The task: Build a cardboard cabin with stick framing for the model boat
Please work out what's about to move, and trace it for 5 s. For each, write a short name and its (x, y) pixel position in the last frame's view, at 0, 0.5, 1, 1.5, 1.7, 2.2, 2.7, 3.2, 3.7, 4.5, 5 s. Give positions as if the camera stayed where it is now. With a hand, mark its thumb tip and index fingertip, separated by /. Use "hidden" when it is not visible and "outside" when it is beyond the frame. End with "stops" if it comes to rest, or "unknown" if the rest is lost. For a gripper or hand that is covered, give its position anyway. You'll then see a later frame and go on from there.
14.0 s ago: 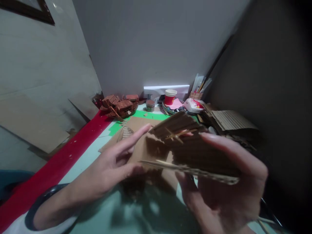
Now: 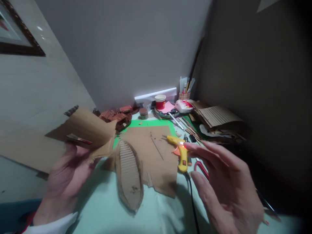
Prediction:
curved cardboard cabin wall with stick windows: (85, 130) (81, 132) (102, 126) (96, 125) (93, 125) (93, 125) (120, 128) (148, 133) (145, 151) (146, 168) hidden
cardboard boat hull: (129, 175) (129, 175) (129, 175) (133, 178) (133, 176) (136, 172) (140, 178) (140, 178) (140, 178) (140, 178) hidden
small flat cardboard rectangle: (104, 150) (98, 150) (111, 146) (107, 145) (105, 145) (102, 145) (130, 146) (157, 150) (152, 138) (167, 131) (220, 172)
left hand: (69, 137)/(84, 125) (74, 137)/(76, 134) (93, 130)/(103, 121) unknown
right hand: (194, 170)/(205, 144) (183, 162)/(180, 150) (148, 173)/(145, 174) (140, 185)/(137, 193) (138, 192)/(137, 200) (101, 230)/(96, 227) (131, 152)/(137, 160) (160, 153)/(164, 157) (161, 156)/(166, 159) (174, 140)/(178, 147) (222, 144)/(223, 155)

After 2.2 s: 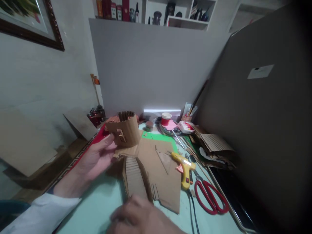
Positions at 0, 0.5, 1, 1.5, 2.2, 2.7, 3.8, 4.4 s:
curved cardboard cabin wall with stick windows: (124, 131) (143, 138) (162, 147) (156, 163) (154, 186) stops
cardboard boat hull: (136, 183) (137, 190) (137, 190) (137, 190) (137, 190) hidden hidden hidden
small flat cardboard rectangle: (128, 150) (161, 156) (186, 162) (176, 150) (179, 146) (227, 190) hidden hidden
folded cardboard sheet with exposed corrugation: (216, 143) (216, 143) (216, 143) (216, 143) (216, 143) (216, 143) (209, 139) (173, 164)
left hand: (117, 133)/(125, 130) (139, 141)/(141, 132) (160, 146)/(160, 138) (160, 148)/(155, 145) (158, 147)/(155, 148) (161, 146)/(156, 149) (162, 145)/(157, 149) (161, 140)/(163, 134)
right hand: (121, 233)/(115, 231) (157, 161)/(158, 170) (174, 167)/(179, 171) (173, 170)/(179, 173) (182, 157)/(185, 164) (225, 167)/(224, 177) (247, 131)/(235, 121) (198, 141)/(187, 137)

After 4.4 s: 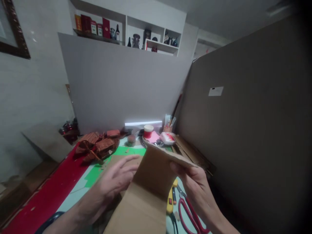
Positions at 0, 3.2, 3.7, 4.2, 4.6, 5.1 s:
folded cardboard sheet with exposed corrugation: (149, 192) (127, 177) (124, 208) (135, 181) (137, 191) (142, 194)
left hand: (133, 167)/(139, 156) (95, 163)/(119, 175) (117, 188)/(120, 175) (127, 168)/(122, 179) (133, 171)/(127, 179) (135, 173)/(130, 158)
right hand: (171, 162)/(162, 158) (150, 209)/(143, 167) (144, 224)/(115, 203) (145, 170)/(142, 156) (151, 165)/(150, 164) (152, 167)/(150, 169)

